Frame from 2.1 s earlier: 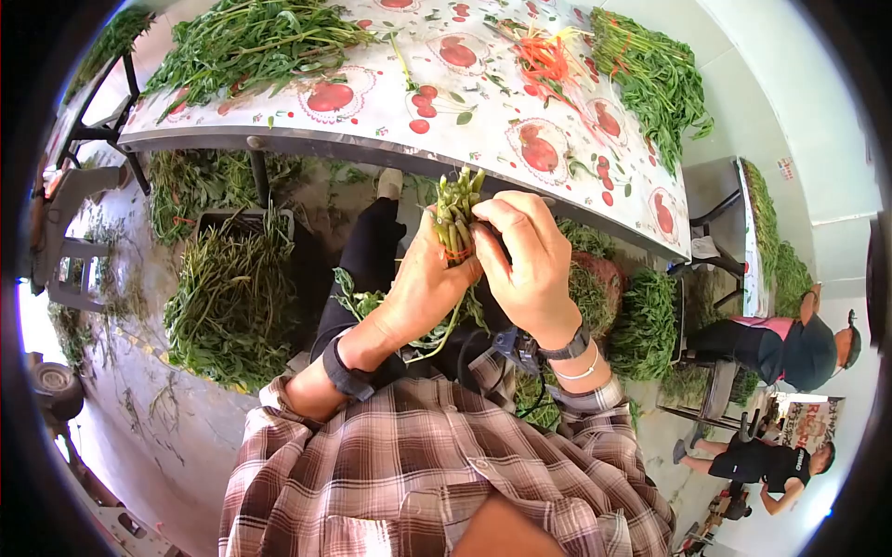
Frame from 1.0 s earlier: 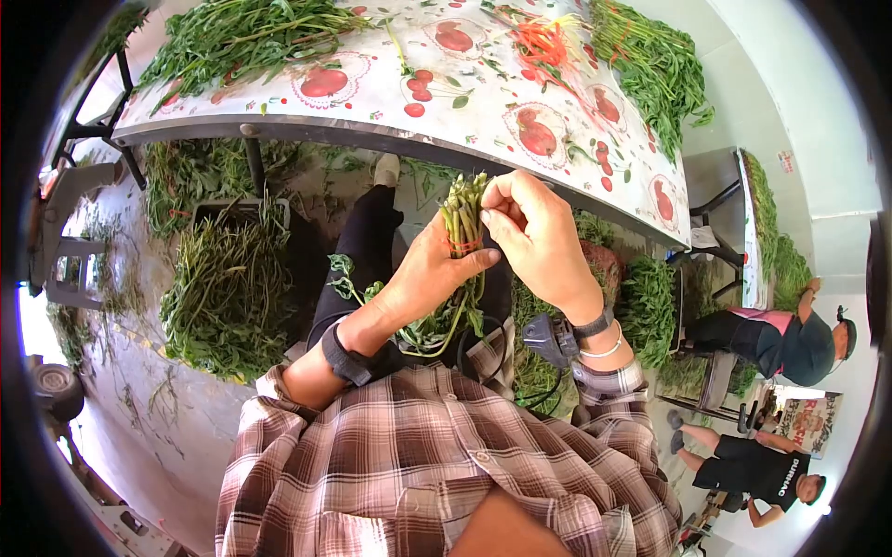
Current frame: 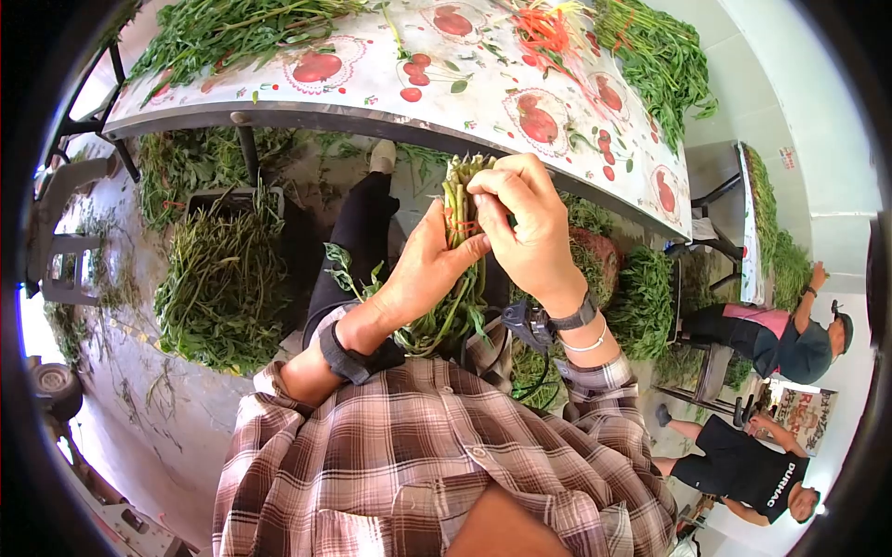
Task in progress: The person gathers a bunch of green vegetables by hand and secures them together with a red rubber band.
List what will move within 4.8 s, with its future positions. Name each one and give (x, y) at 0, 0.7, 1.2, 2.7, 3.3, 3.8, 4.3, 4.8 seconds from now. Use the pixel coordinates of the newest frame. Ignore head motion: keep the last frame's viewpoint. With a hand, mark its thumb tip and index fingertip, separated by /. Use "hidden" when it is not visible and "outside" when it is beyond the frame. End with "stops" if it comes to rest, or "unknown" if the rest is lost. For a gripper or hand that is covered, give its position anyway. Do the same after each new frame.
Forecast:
bunch of green vegetables with red band: (463, 237) (450, 246) (447, 249) (452, 235) (452, 236) (453, 241) (443, 257) (388, 230)
left hand: (487, 238)/(472, 214) (465, 233)/(466, 206) (459, 233)/(466, 195) (468, 234)/(470, 200) (470, 234)/(453, 211) (484, 240)/(470, 207) (457, 243)/(459, 219) (378, 188)/(387, 182)
right hand: (487, 198)/(479, 187) (462, 223)/(476, 217) (466, 218)/(480, 215) (464, 220)/(474, 213) (472, 219)/(478, 211) (470, 216)/(483, 210) (459, 213)/(466, 206) (385, 285)/(391, 213)

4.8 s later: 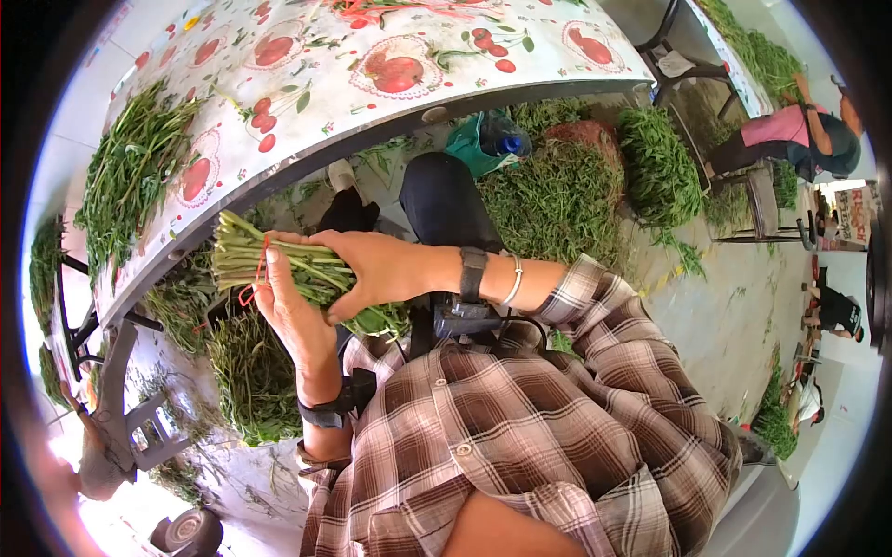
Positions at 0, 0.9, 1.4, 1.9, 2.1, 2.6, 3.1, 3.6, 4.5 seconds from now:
bunch of green vegetables with red band: (309, 273) (346, 249) (333, 236) (326, 234) (324, 239) (332, 241) (335, 249) (345, 257) (351, 268)
left hand: (270, 252)/(284, 235) (275, 209)/(307, 192) (282, 213)/(310, 187) (292, 216)/(293, 202) (281, 223)/(294, 203) (304, 221)/(287, 203) (353, 225)/(323, 208) (362, 232)/(332, 205) (378, 241)/(356, 214)
right hand: (334, 319)/(310, 253) (357, 285)/(351, 277) (348, 289)/(336, 243) (356, 268)/(339, 198) (346, 289)/(331, 215) (355, 272)/(357, 223) (324, 247)/(329, 196) (334, 223)/(331, 197) (339, 247)/(299, 218)

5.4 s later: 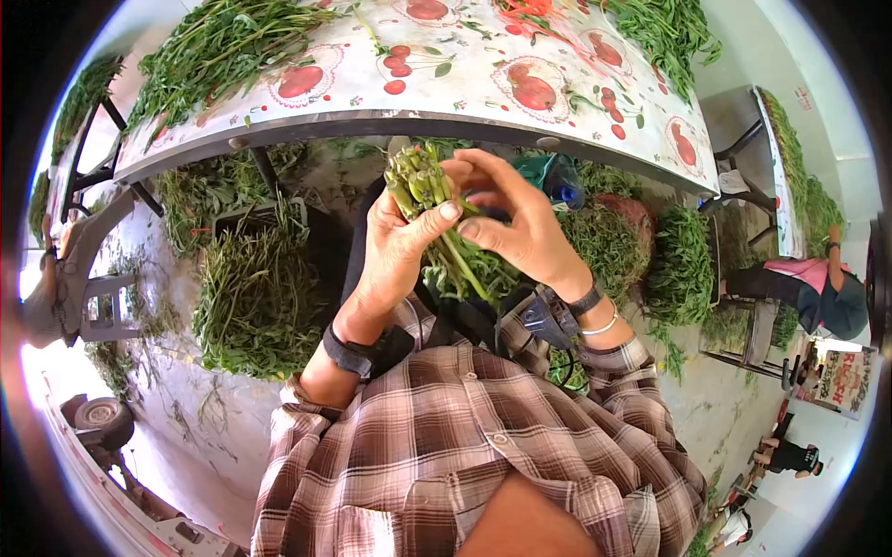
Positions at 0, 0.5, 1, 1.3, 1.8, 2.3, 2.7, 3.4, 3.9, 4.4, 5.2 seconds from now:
left hand: (462, 209)/(454, 171) (450, 211)/(425, 150) (440, 214)/(424, 163) (463, 235)/(430, 159) (452, 230)/(433, 166) (457, 231)/(430, 167) (453, 230)/(418, 185) (452, 226)/(432, 188) (455, 227)/(425, 171) (455, 228)/(427, 185) (442, 217)/(424, 178)
right hand: (463, 231)/(461, 156) (443, 249)/(450, 205) (438, 259)/(450, 222) (438, 252)/(456, 217) (443, 255)/(453, 216) (456, 238)/(454, 200) (458, 235)/(460, 202) (458, 226)/(461, 202) (457, 228)/(464, 206) (458, 222)/(468, 213) (435, 244)/(438, 208)

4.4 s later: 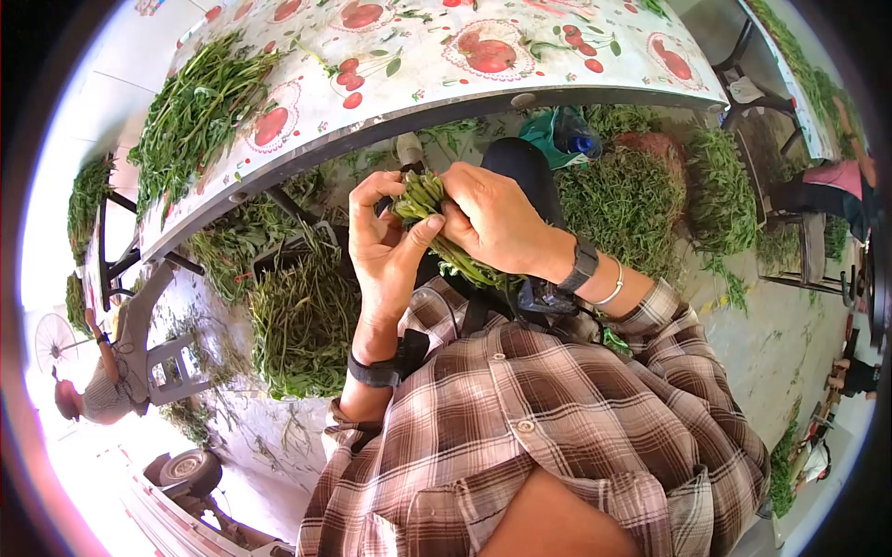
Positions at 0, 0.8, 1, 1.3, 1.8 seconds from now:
left hand: (439, 218)/(398, 186) (430, 209)/(402, 177) (435, 210)/(406, 170) (404, 202)/(403, 180) (420, 216)/(410, 190)
right hand: (446, 210)/(453, 198) (433, 236)/(426, 201) (431, 234)/(424, 201) (441, 236)/(434, 207) (441, 237)/(443, 213)

